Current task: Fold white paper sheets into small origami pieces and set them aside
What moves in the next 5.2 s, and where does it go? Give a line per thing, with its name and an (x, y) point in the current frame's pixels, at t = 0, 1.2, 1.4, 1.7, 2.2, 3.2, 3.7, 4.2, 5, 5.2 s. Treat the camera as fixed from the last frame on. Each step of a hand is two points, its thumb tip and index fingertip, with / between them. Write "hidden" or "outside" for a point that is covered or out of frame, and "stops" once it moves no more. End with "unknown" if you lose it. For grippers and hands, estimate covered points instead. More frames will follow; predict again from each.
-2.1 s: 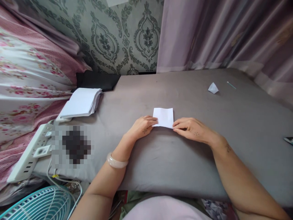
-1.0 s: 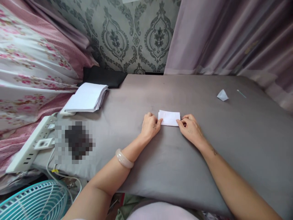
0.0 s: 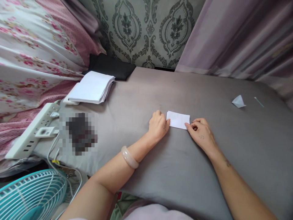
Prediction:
white paper sheet: (178, 120) (179, 121) (179, 121) (179, 121) (180, 120) (178, 121) (182, 120) (176, 118) (174, 116) (174, 116)
left hand: (169, 120)/(165, 121) (168, 125)/(172, 118) (167, 124)/(170, 116) (168, 123)/(171, 116) (168, 124)/(171, 117) (167, 125)/(168, 115) (170, 124)/(172, 124) (170, 126)/(173, 127) (168, 124)/(167, 126) (169, 124)/(167, 125)
right hand: (186, 124)/(190, 130) (186, 124)/(190, 130) (185, 124)/(190, 130) (188, 125)/(189, 124) (167, 137)/(170, 124) (186, 131)/(186, 133) (192, 127)/(197, 114) (188, 129)/(180, 126) (185, 125)/(184, 128) (184, 125)/(185, 129)

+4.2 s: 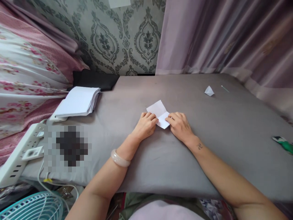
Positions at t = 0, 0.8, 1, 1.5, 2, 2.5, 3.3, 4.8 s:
left hand: (156, 122)/(159, 122) (155, 121)/(154, 122) (155, 120)/(154, 122) (155, 120)/(154, 122) (153, 121)/(151, 120) (152, 122)/(161, 119) (154, 123)/(162, 117) (150, 127)/(150, 113)
right hand: (171, 121)/(165, 120) (168, 118)/(169, 122) (168, 119)/(170, 122) (167, 119)/(171, 122) (167, 119)/(171, 123) (167, 119)/(171, 123) (166, 123)/(164, 120) (163, 121)/(159, 118)

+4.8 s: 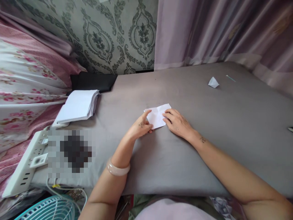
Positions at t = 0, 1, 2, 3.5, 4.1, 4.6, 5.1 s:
left hand: (152, 126)/(151, 112) (157, 126)/(161, 125) (160, 118)/(159, 119) (156, 115)/(154, 117) stops
right hand: (165, 119)/(161, 117) (172, 125)/(162, 123) (177, 126)/(164, 126) (172, 123)/(164, 126) (171, 124)/(163, 127) (172, 124)/(161, 124) (171, 124)/(161, 125)

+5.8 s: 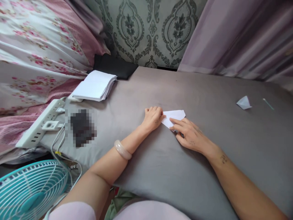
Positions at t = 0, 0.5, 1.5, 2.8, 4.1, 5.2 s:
white paper sheet: (172, 117) (170, 119) (172, 120) (173, 119) (169, 118) (173, 123)
left hand: (165, 116)/(161, 115) (168, 132)/(167, 126) (163, 116)/(166, 113) (171, 130)/(172, 127) (170, 130)/(168, 121) (171, 132)/(171, 117)
right hand: (179, 133)/(171, 131) (178, 132)/(171, 130) (175, 133)/(166, 129) (179, 132)/(174, 132) (174, 122)/(168, 118) (187, 125)/(181, 124)

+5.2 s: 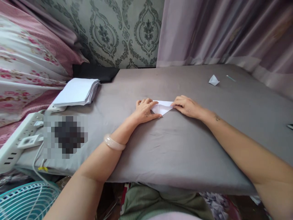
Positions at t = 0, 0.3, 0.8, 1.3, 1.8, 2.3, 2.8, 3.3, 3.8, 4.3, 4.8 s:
white paper sheet: (162, 108) (162, 107) (163, 107) (163, 107) (163, 107) (157, 108) (156, 107) (156, 106) (156, 106) (158, 107) (159, 107)
left hand: (162, 115)/(159, 103) (162, 116)/(160, 104) (162, 115)/(161, 107) (162, 115)/(162, 107) (161, 115)/(162, 107) (157, 112)/(156, 102) (147, 103)/(149, 104) (149, 104)/(146, 108) (140, 102)/(142, 105) (156, 104)/(157, 107) (151, 106)/(154, 108)
right hand: (174, 106)/(169, 108) (175, 107)/(169, 109) (179, 109)/(171, 111) (184, 113)/(171, 111) (172, 99)/(165, 98) (163, 108)/(157, 105) (161, 108)/(158, 105) (161, 109)/(157, 105) (161, 110)/(156, 107) (161, 110)/(157, 108) (165, 109)/(163, 112)

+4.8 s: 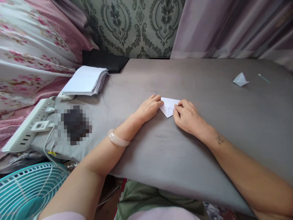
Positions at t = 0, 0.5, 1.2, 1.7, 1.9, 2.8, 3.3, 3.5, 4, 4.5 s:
white paper sheet: (168, 106) (169, 107) (169, 106) (169, 102) (170, 103) (170, 100) (169, 102) stops
left hand: (160, 105)/(162, 107) (161, 103)/(157, 106) (161, 95)/(158, 95) (160, 91)/(157, 90) (161, 97)/(160, 97) (158, 101)/(157, 104) (157, 105)/(156, 107) (157, 104)/(152, 107) (157, 103)/(150, 108) (155, 103)/(148, 108)
right hand: (175, 110)/(172, 112) (179, 107)/(182, 109) (180, 105)/(183, 89) (180, 103)/(180, 95) (181, 103)/(180, 95) (186, 102)/(182, 105) (181, 107)/(181, 110) (183, 105)/(185, 110) stops

